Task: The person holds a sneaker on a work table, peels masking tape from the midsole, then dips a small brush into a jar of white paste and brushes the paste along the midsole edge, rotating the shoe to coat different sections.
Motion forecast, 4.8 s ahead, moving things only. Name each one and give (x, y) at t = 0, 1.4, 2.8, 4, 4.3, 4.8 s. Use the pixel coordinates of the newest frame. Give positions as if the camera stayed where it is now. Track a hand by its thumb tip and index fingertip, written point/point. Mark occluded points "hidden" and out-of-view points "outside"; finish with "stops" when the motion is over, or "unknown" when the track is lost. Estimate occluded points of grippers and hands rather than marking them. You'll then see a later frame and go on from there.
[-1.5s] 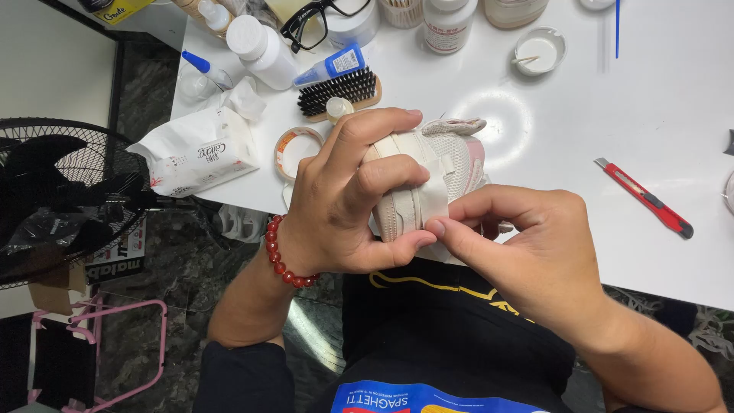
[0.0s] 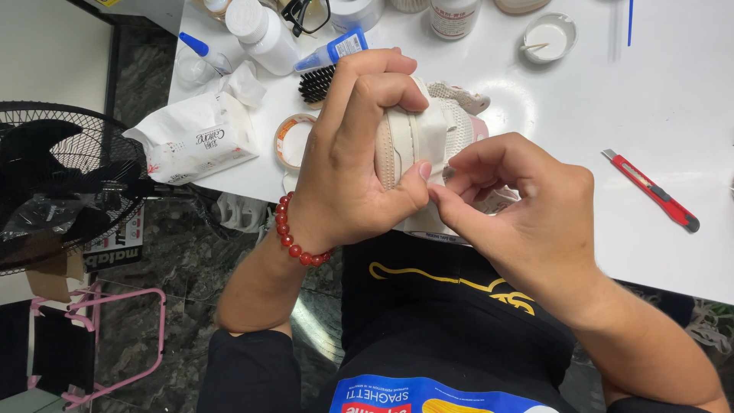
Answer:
white and pink sneaker: (436, 155) (418, 139) (420, 143) (427, 147) stops
narrow cream masking tape roll: (445, 235) (466, 266) (460, 260) hidden hidden (471, 223)
left hand: (421, 167)/(407, 106) (412, 122)/(380, 70) (409, 127)/(377, 74) (407, 120)/(392, 75) (397, 121)/(381, 69) (399, 120)/(380, 67)
right hand: (440, 190)/(456, 165) (475, 209)/(473, 173) (444, 237)/(429, 187) (434, 241)/(408, 193) (437, 242)/(413, 202) (452, 250)/(415, 197)

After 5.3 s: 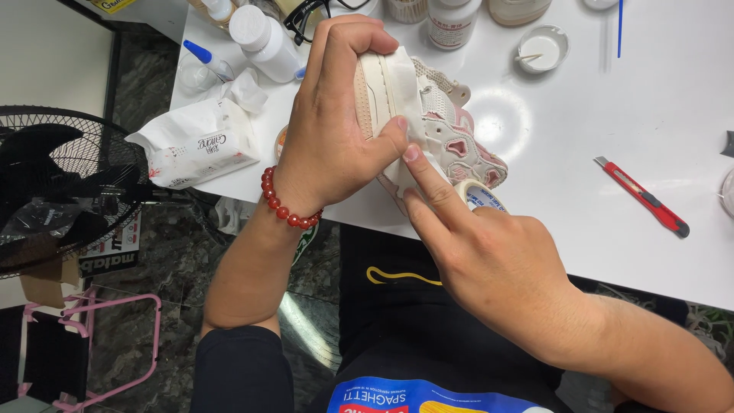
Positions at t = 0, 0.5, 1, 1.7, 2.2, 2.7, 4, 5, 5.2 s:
white and pink sneaker: (424, 130) (422, 125) (420, 122) (417, 121) (415, 118) (415, 118) (412, 116) (408, 105) (408, 101)
narrow cream masking tape roll: (477, 208) (472, 204) (471, 201) (470, 201) (467, 205) hidden (477, 228) (469, 213) (469, 212)
left hand: (401, 120)/(378, 56) (405, 112)/(392, 64) (409, 126)/(384, 56) (406, 119)/(381, 51) (404, 114)/(376, 46) (403, 116)/(374, 48) (405, 106)/(371, 41) (414, 101)/(374, 39) (415, 113)/(387, 50)
right hand: (452, 237)/(415, 185) (448, 230)/(424, 192) (455, 230)/(430, 187) (447, 228)/(422, 186) (456, 231)/(429, 193) (452, 235)/(431, 204) (454, 261)/(430, 228) (453, 230)/(430, 183) (452, 226)/(431, 178)

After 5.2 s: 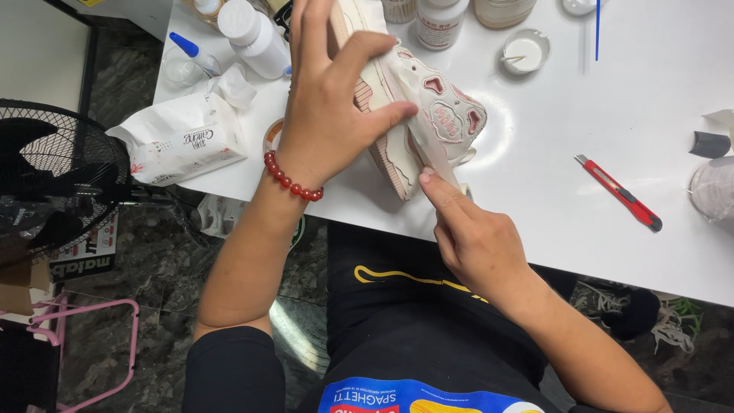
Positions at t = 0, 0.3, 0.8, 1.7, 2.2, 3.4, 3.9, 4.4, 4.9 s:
white and pink sneaker: (404, 96) (406, 96) (408, 96) (405, 95) (409, 96) (418, 100) (426, 94) (421, 101) (416, 116)
narrow cream masking tape roll: (460, 206) hidden hidden hidden hidden hidden hidden hidden (482, 202)
left hand: (410, 108)/(385, 45) (409, 131)/(391, 49) (409, 101)/(390, 54) (401, 113)/(382, 50) (413, 112)/(383, 59) (382, 105)/(398, 95) (402, 101)/(438, 47) (421, 88)/(423, 53) (403, 121)/(414, 95)
right hand: (444, 220)/(424, 173) (436, 243)/(417, 209) (424, 230)/(406, 191) (436, 200)/(432, 159) (423, 213)/(424, 162) (418, 212)/(432, 150) (418, 211)/(434, 152) (420, 211)/(435, 152) (427, 216)/(437, 162)

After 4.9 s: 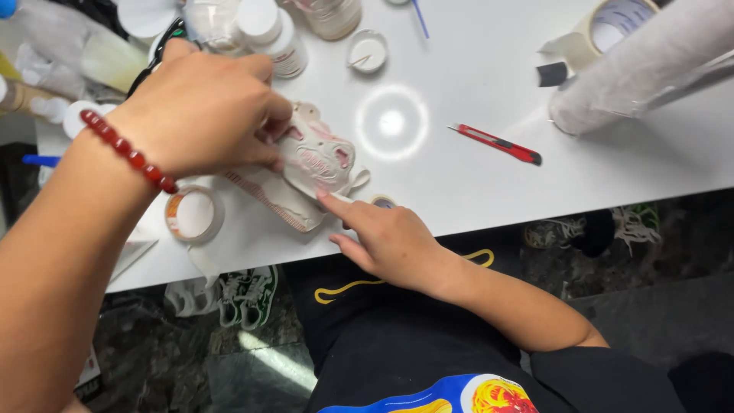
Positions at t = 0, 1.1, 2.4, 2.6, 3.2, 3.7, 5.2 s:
white and pink sneaker: (281, 155) (393, 253) (388, 258) (385, 251) stops
narrow cream masking tape roll: (382, 210) (513, 258) (501, 249) (509, 248) (505, 247) (518, 236) (457, 155)
left hand: (269, 166)/(271, 136) (371, 251)/(352, 239) (380, 257)/(375, 239) (381, 252)/(375, 234) (381, 242)/(365, 220) (402, 240)/(371, 210) (429, 204)/(428, 188)
right hand: (338, 242)/(321, 191) (457, 298)/(441, 259) (456, 295)/(442, 250) (468, 293)/(452, 247) (492, 269)/(471, 242) (481, 261)/(461, 237) (445, 184)/(446, 162)

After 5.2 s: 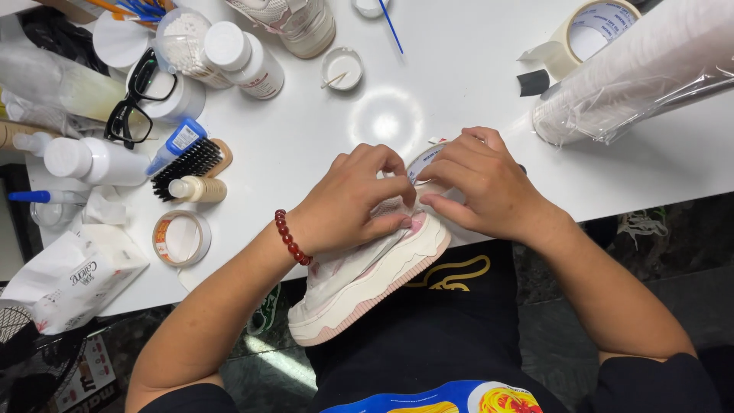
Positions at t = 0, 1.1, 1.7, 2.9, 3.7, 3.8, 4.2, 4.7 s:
white and pink sneaker: (367, 270) (370, 285) (374, 291) (373, 281) (378, 280) stops
narrow cream masking tape roll: (437, 171) (440, 165) (445, 171) (443, 127) (446, 116) (427, 104) (245, 197) (271, 204)
red utility knife: hidden (519, 243) (462, 251) (500, 215) (491, 195) (487, 183) stops
left hand: (407, 227)/(406, 208) (388, 236)/(435, 188) (385, 246)/(444, 189) (391, 228)/(446, 142) (408, 218)/(457, 138) (392, 212)/(428, 127) (278, 277)/(243, 210) (284, 281)/(263, 219)
right hand: (426, 201)/(425, 179) (532, 232)/(518, 202) (447, 242)/(445, 217) (482, 203)/(484, 183) (456, 200)/(477, 167) (450, 198)/(470, 163) (336, 109)/(316, 15) (324, 90)/(289, 6)

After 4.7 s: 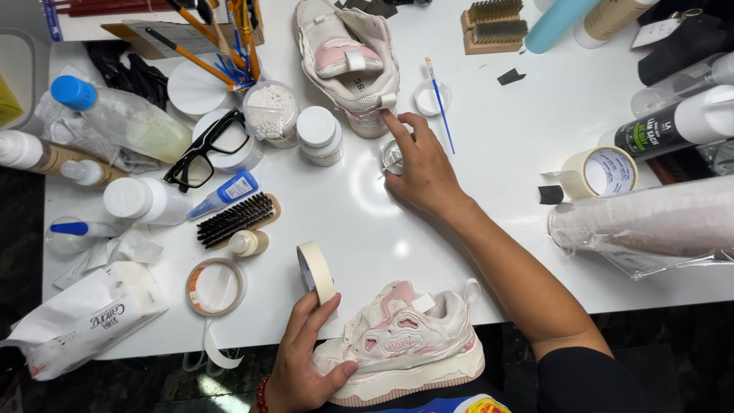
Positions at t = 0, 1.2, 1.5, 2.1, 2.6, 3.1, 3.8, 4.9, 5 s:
white and pink sneaker: (401, 346) (401, 346) (401, 346) (401, 346) (401, 346) (388, 348) (400, 313) (377, 308) (375, 297)
narrow cream masking tape roll: (315, 273) (316, 274) (328, 260) (389, 280) (181, 313) (178, 293) stops
small dish of white paste with a stick: (397, 158) (564, 58) (568, 57) (568, 57) (568, 57) (568, 57) (568, 57) (568, 57) hidden
left hand: (353, 364)/(333, 298) (348, 359)/(335, 298) (345, 319)/(340, 282) (365, 309)/(372, 271) (200, 343)/(191, 329) (270, 389)/(262, 357) outside/(298, 404) (273, 361)/(284, 340) (269, 337)/(286, 317)
right hand: (391, 178)/(386, 111) (547, 69)/(624, 17) (531, 77)/(612, 30) (399, 272)/(380, 253) (438, 339)/(421, 298) (423, 380)/(421, 359) (468, 402)/(471, 395) (438, 366)/(481, 317) (449, 406)/(497, 322)

